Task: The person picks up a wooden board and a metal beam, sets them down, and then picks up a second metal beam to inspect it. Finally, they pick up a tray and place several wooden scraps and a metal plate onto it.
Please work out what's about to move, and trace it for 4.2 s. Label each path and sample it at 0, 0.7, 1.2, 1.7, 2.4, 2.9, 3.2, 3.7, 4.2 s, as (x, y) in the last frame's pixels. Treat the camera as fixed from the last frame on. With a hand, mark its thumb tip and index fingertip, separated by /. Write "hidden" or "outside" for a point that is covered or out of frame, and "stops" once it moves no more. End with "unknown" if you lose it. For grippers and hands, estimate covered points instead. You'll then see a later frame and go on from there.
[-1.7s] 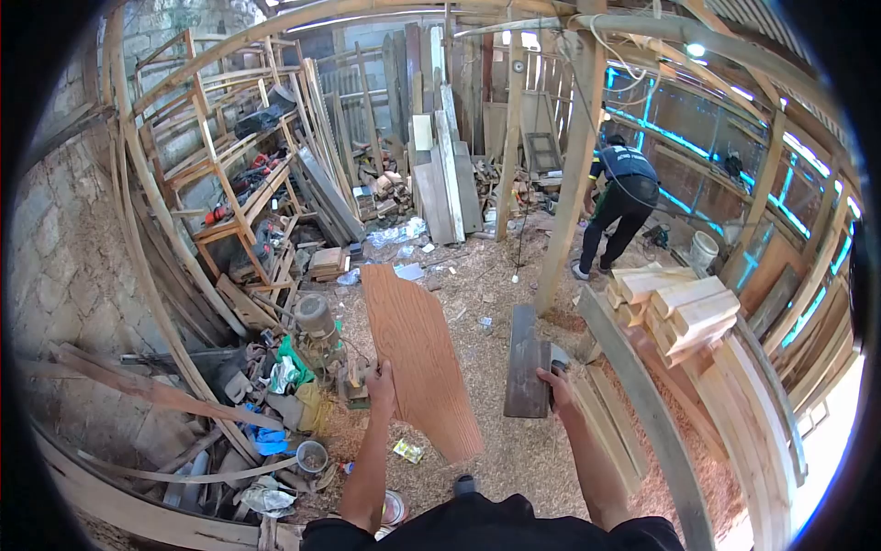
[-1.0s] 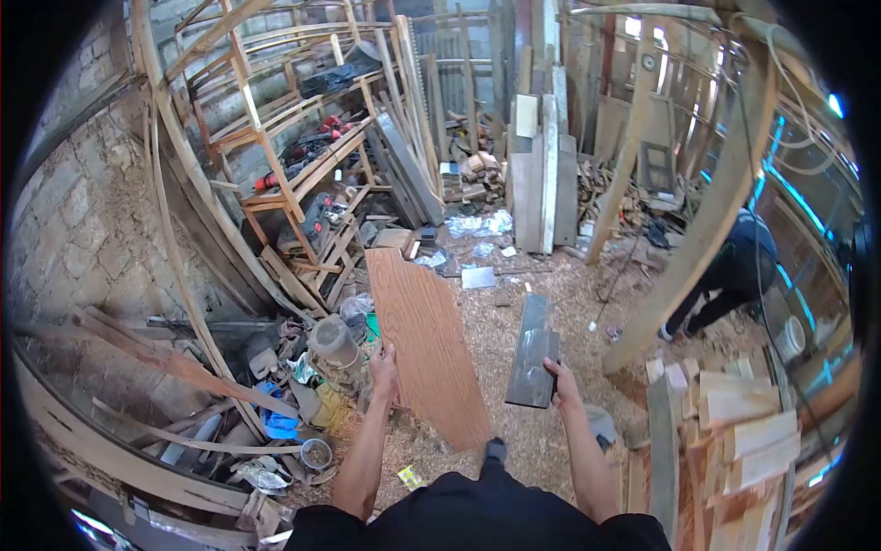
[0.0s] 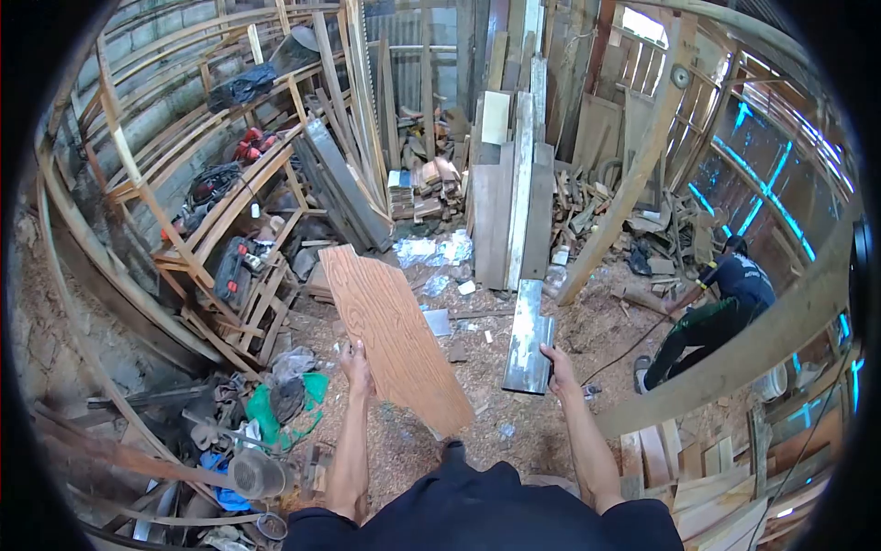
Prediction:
reddish wood-grain board: (394, 339) (370, 245) (344, 211) (323, 204) (327, 185) (341, 226) (344, 245) (343, 259) (331, 245)
short dark gray planks: (529, 339) (467, 226) (412, 188) (376, 170) (361, 187) (354, 229) (345, 248) (348, 264) (326, 251)
left hand: (359, 338)/(361, 331) (341, 261)/(341, 259) (321, 231)/(318, 234) (307, 225)/(304, 233) (326, 209)/(324, 213) (345, 248)/(344, 252) (353, 265)/(352, 269) (354, 278)/(355, 283) (334, 269)/(335, 271)
right hand: (542, 344)/(537, 342) (478, 230)/(474, 234) (423, 187)/(420, 192) (385, 168)/(387, 174) (369, 184)/(372, 189) (359, 226)/(360, 228) (347, 244)/(346, 242) (351, 260)/(352, 259) (348, 249)/(348, 255)

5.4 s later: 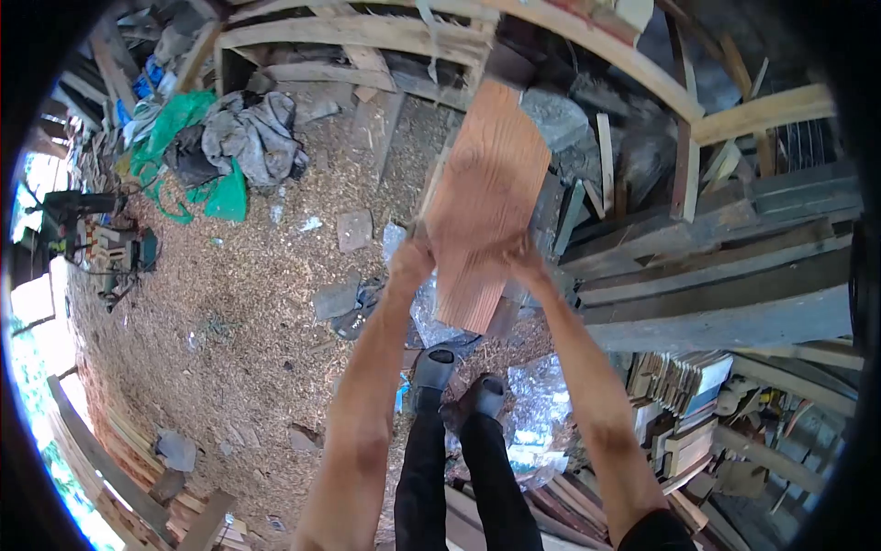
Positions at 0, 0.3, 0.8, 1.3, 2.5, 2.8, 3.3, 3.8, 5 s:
reddish wood-grain board: (485, 204) (470, 215) (470, 215) (470, 215) hidden hidden hidden hidden hidden
left hand: (427, 250)/(420, 223) (399, 410)/(393, 399) outside outside (122, 493)/(130, 491) (116, 479)/(121, 478) (63, 428)/(67, 425) (59, 412)/(63, 413) unknown
right hand: (503, 250)/(520, 230) (509, 388)/(510, 375) (469, 537)/(484, 525) (120, 533)/(129, 533) (46, 378)/(51, 374) (51, 382)/(56, 380) (52, 362)/(56, 360) (33, 336)/(36, 328) (29, 299)/(31, 292)

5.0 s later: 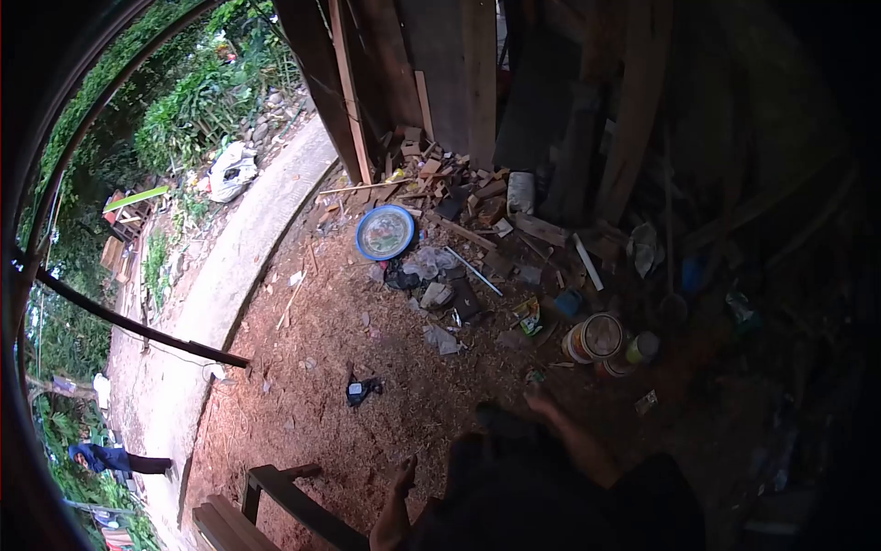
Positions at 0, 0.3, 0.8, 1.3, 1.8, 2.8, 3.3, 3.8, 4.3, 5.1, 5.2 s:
stack of weathered white-painted boards: (541, 229) (541, 229) (541, 229) (541, 229) (541, 229) (538, 234) (526, 225) (525, 191) (534, 227) (560, 434) (556, 468)
left hand: (413, 456)/(408, 460) (396, 396)/(396, 400) (383, 297)/(384, 302) (448, 220)/(449, 224) (492, 224)/(489, 225) (518, 220)/(520, 226) (495, 213)/(498, 219) (482, 171)/(490, 179) (498, 187)/(505, 195) (570, 370)/(572, 376) (574, 410)/(576, 413)
right hand: (524, 392)/(532, 382) (514, 363)/(518, 362) (546, 340)/(554, 346) (567, 250)/(566, 262) (564, 259)/(564, 265) (559, 236)/(559, 244) (555, 233)/(554, 238) (561, 207)/(561, 217) (553, 258)/(549, 260) (534, 485)/(532, 477) (527, 513)/(528, 504)

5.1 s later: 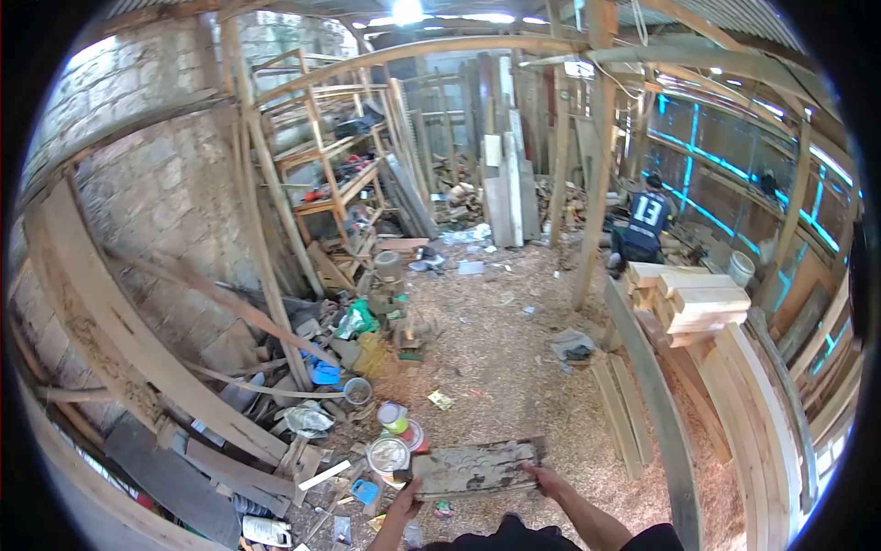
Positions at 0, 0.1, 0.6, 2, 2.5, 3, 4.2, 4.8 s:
stack of weathered white-painted boards: (474, 468) (503, 457) (536, 405) (494, 242) (492, 215) (483, 201) (456, 174) (455, 167)
left hand: (417, 479)/(423, 476) (449, 465)/(452, 463) (488, 401)/(493, 405) (466, 239)/(468, 244) (470, 208)/(472, 214) (464, 191)/(465, 196) (438, 167)/(440, 169) (442, 157)/(443, 160)
right hand: (523, 465)/(519, 470) (550, 455)/(543, 459) (580, 403)/(574, 404) (519, 235)/(516, 240) (514, 212)/(512, 216) (503, 198)/(501, 202) (472, 170)/(472, 174) (469, 166)/(469, 168)

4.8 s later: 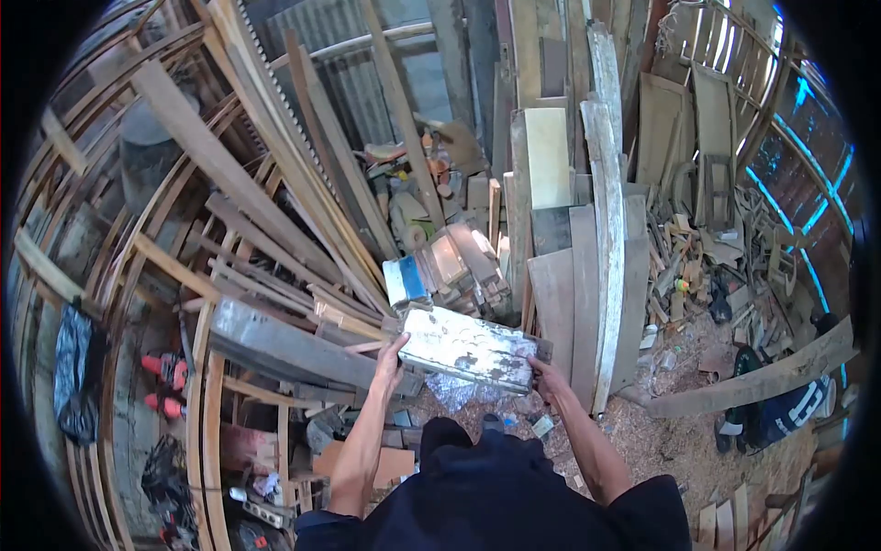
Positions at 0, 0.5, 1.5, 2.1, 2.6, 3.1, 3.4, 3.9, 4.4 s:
stack of weathered white-painted boards: (468, 349) (467, 264) (468, 248) (485, 243) (485, 238) (483, 242) (483, 242) hidden hidden
left hand: (407, 337)/(411, 335) (421, 229)/(412, 226) (451, 213)/(451, 211) (465, 220)/(467, 211) (465, 223)/(467, 210) (393, 301)/(398, 303) (436, 317)/(437, 319) (525, 439)/(524, 440) (556, 460)/(555, 457)
right hand: (529, 362)/(525, 357) (510, 282)/(512, 280) (488, 263)/(499, 269) (489, 260)/(507, 267) (485, 257)/(507, 261) (463, 359)/(462, 365) (464, 436)/(461, 436) (488, 514)/(488, 510) (452, 537)/(452, 532)

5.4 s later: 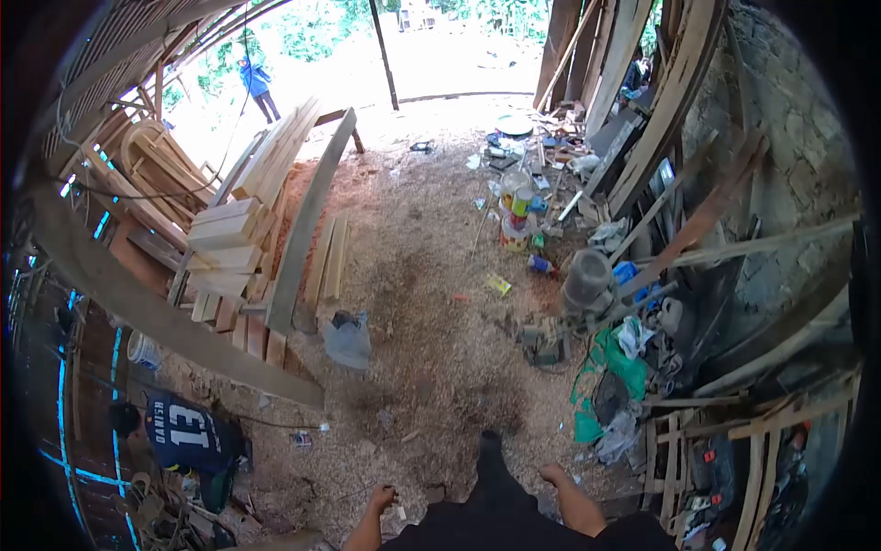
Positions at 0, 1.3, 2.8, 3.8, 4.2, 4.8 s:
left hand: (394, 488)/(393, 487) (383, 252)/(384, 257) (458, 115)/(459, 119) (544, 100)/(546, 101) (581, 104)/(584, 103) (620, 121)/(626, 120)
right hand: (537, 469)/(541, 469) (479, 264)/(485, 268) (498, 163)/(504, 172) (564, 111)/(568, 120) (596, 108)/(605, 117) (626, 125)/(636, 129)

